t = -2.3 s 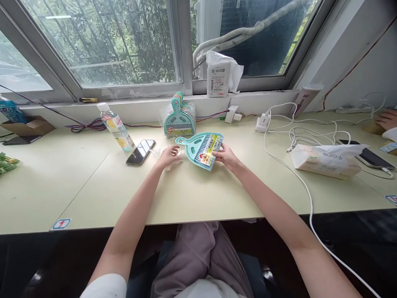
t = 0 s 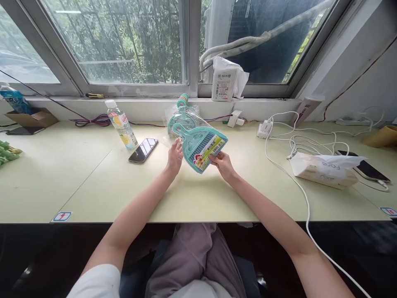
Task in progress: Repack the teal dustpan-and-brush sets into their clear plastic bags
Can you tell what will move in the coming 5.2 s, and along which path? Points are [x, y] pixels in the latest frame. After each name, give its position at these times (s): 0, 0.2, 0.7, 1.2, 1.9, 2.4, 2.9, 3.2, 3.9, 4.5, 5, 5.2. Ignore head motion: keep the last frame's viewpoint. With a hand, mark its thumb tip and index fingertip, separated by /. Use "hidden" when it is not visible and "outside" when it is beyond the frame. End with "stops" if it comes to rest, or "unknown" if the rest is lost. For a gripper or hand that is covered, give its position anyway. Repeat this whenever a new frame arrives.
teal dustpan-and-brush set with label: [202, 147] [204, 146] [206, 144] [207, 143] [210, 145] [210, 144] [210, 145] [207, 142] [213, 138] [197, 150] [196, 151] [209, 140]
clear plastic bag: [186, 132] [190, 128] [194, 131] [196, 130] [203, 134] [207, 133] [207, 133] [204, 131] [207, 133] [191, 151] [193, 150] [208, 140]
left hand: [176, 139]/[182, 137] [187, 143]/[190, 140] [202, 157]/[204, 149] [204, 157]/[205, 153] [204, 162]/[204, 154] [204, 164]/[206, 154] [204, 163]/[206, 154] [202, 160]/[203, 151] [206, 157]/[210, 151] [170, 136]/[189, 135] [187, 144]/[202, 142] [190, 146]/[193, 137]
right hand: [209, 155]/[210, 152] [210, 154]/[212, 152] [212, 152]/[214, 150] [212, 152]/[215, 150] [223, 145]/[222, 147] [222, 145]/[221, 148] [228, 141]/[222, 147] [216, 151]/[217, 145] [218, 150]/[224, 144] [208, 158]/[207, 154] [205, 158]/[206, 155] [214, 151]/[217, 149]

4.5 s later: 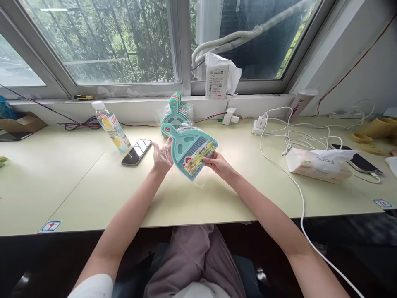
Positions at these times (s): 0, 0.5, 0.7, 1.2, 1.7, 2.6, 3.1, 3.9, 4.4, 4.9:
teal dustpan-and-brush set with label: [192, 151] [190, 152] [204, 140] [202, 145] [189, 141] [198, 150] [198, 149] [197, 149] [198, 147] [200, 151]
clear plastic bag: [185, 151] [188, 150] [202, 140] [201, 145] [189, 141] [197, 150] [198, 149] [196, 149] [198, 147] [200, 151]
left hand: [162, 137]/[182, 136] [180, 145]/[196, 142] [184, 147]/[187, 137] [194, 160]/[192, 148] [183, 154]/[182, 146] [189, 161]/[193, 152] [188, 161]/[192, 150] [187, 160]/[192, 153] [192, 164]/[195, 157] [195, 166]/[196, 156]
right hand: [202, 159]/[202, 154] [199, 159]/[201, 155] [208, 151]/[212, 148] [207, 155]/[210, 151] [219, 149]/[215, 144] [218, 144]/[212, 144] [214, 147]/[212, 141] [211, 150]/[208, 150] [213, 147]/[210, 148] [212, 151]/[212, 142]

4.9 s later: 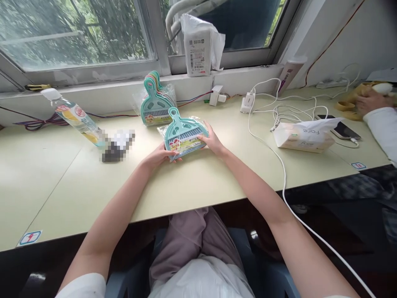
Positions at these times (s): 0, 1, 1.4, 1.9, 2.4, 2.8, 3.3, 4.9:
teal dustpan-and-brush set with label: [185, 136] [185, 123] [182, 128] [183, 130] [182, 131] [189, 134] [222, 119] [230, 115]
clear plastic bag: [184, 136] [184, 124] [181, 128] [182, 130] [182, 131] [189, 134] [222, 119] [230, 115]
left hand: [180, 153]/[181, 142] [175, 136]/[176, 127] [172, 138]/[171, 134] [173, 138]/[173, 135] [172, 142]/[163, 132] [168, 140]/[161, 134] [163, 144]/[162, 137] [168, 143]/[172, 140]
right hand: [197, 134]/[197, 124] [201, 127]/[200, 126] [194, 137]/[196, 126] [193, 139]/[195, 130] [194, 137]/[195, 130] [204, 133]/[207, 126] [235, 121]/[239, 118] [173, 114]/[175, 112]

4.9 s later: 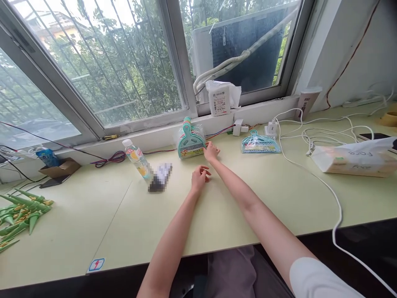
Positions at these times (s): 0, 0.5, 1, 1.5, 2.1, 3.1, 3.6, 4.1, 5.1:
teal dustpan: [191, 145] [191, 146] [205, 160] [211, 163] [211, 157] [222, 163] [223, 174] [234, 155] [223, 177]
teal brush with blue bristles: [191, 143] [190, 144] [205, 158] [210, 161] [209, 155] [220, 162] [221, 173] [232, 154] [220, 175]
colourful paper label: [192, 151] [192, 152] [209, 170] [216, 171] [220, 166] [234, 164] [235, 171] [248, 154] [264, 173]
clear plastic bag: [191, 142] [190, 143] [205, 159] [211, 161] [211, 155] [207, 161] [206, 177] [181, 165] [179, 178]
left hand: [206, 172]/[209, 170] [206, 172]/[211, 171] [195, 162]/[189, 156] [204, 167]/[202, 167] [206, 166]/[203, 161] [187, 159]/[191, 158] [202, 166]/[197, 160] [167, 166]/[165, 163] [209, 167]/[210, 170]

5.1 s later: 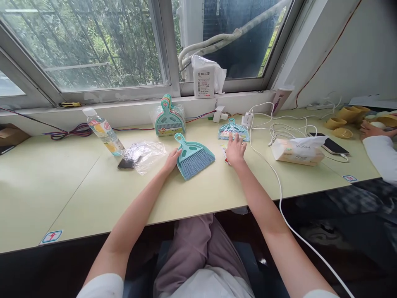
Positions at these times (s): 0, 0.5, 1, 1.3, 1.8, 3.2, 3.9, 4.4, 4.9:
teal dustpan: [194, 159] [199, 165] [186, 161] [180, 160] [178, 164] [179, 164] [182, 162] [192, 161] [209, 165]
teal brush with blue bristles: [192, 157] [195, 163] [215, 154] [207, 163] [214, 158] [212, 160] [222, 161] [218, 158] [208, 161]
colourful paper label: [227, 156] [235, 151] stops
left hand: [182, 149]/[183, 152] [190, 153]/[190, 151] unknown
right hand: [224, 145]/[227, 137] [197, 151]/[198, 155] [218, 136]/[214, 148] [209, 148]/[210, 154] [218, 144]/[219, 148] [212, 151]/[214, 150] [216, 156]/[212, 149] [212, 152]/[209, 147] [203, 158]/[198, 153]

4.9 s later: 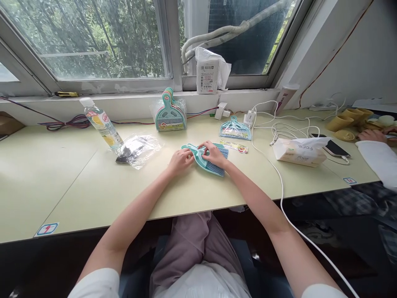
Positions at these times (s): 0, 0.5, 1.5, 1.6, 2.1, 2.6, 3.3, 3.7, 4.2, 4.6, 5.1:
teal dustpan: [210, 162] [211, 162] [212, 160] [212, 159] [210, 162] [209, 163] [200, 168] [197, 154] [188, 146] stops
teal brush with blue bristles: [208, 158] [209, 157] [210, 159] [210, 158] [210, 161] [209, 163] [198, 165] [196, 152] [187, 145] stops
colourful paper label: [236, 147] [236, 147] [236, 147] [236, 147] [236, 147] [236, 147] [236, 147] [237, 147] [223, 162] [228, 164] [226, 171]
left hand: [194, 156]/[193, 159] [185, 154]/[188, 145] [187, 156]/[192, 157] [187, 157]/[192, 158] [188, 156]/[191, 158] [186, 156]/[190, 158] [184, 144]/[185, 137] [190, 150]/[191, 149] [182, 146]/[179, 143] stops
right hand: [204, 155]/[198, 150] [206, 155]/[199, 147] [202, 155]/[200, 154] [203, 154]/[200, 154] [199, 156]/[198, 154] [200, 157]/[197, 155] [201, 150]/[201, 154] [218, 143]/[218, 142] [212, 154]/[212, 149] [214, 156]/[213, 152] [217, 160]/[220, 158]

